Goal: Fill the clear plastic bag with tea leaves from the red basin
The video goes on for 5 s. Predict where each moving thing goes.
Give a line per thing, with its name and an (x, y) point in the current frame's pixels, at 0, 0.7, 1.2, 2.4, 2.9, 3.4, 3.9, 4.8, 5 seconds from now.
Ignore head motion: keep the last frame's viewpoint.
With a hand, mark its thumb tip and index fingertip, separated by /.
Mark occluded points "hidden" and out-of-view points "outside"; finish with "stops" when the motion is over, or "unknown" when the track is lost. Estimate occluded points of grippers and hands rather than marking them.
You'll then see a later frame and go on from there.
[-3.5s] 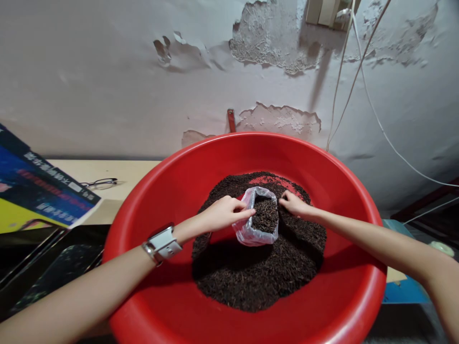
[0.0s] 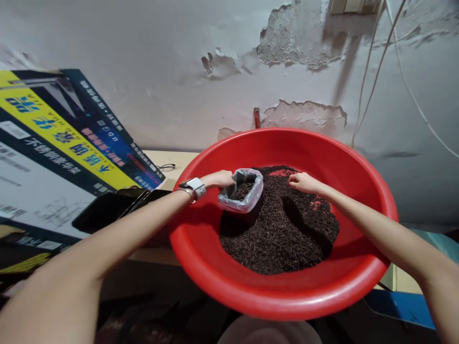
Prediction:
red container lined with a clear plastic bag: (241, 193) (245, 195) (262, 200) stops
left hand: (235, 186)/(230, 188) (253, 174)/(238, 183) (270, 181)/(270, 181) (264, 181)/(269, 180) stops
right hand: (291, 185)/(288, 188) (273, 216)/(270, 198) unknown

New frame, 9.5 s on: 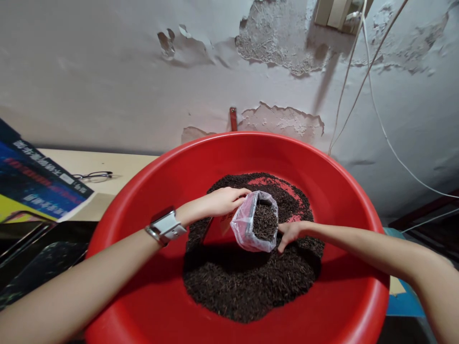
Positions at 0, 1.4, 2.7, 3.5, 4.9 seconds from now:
red container lined with a clear plastic bag: (247, 222) (247, 223) (248, 224) (247, 223) (208, 215)
left hand: (249, 199)/(255, 196) (250, 199)/(255, 196) (250, 201)/(256, 198) (250, 200)/(257, 196) (195, 202)/(199, 204)
right hand: (279, 256)/(266, 234) (269, 226)/(263, 243) unknown

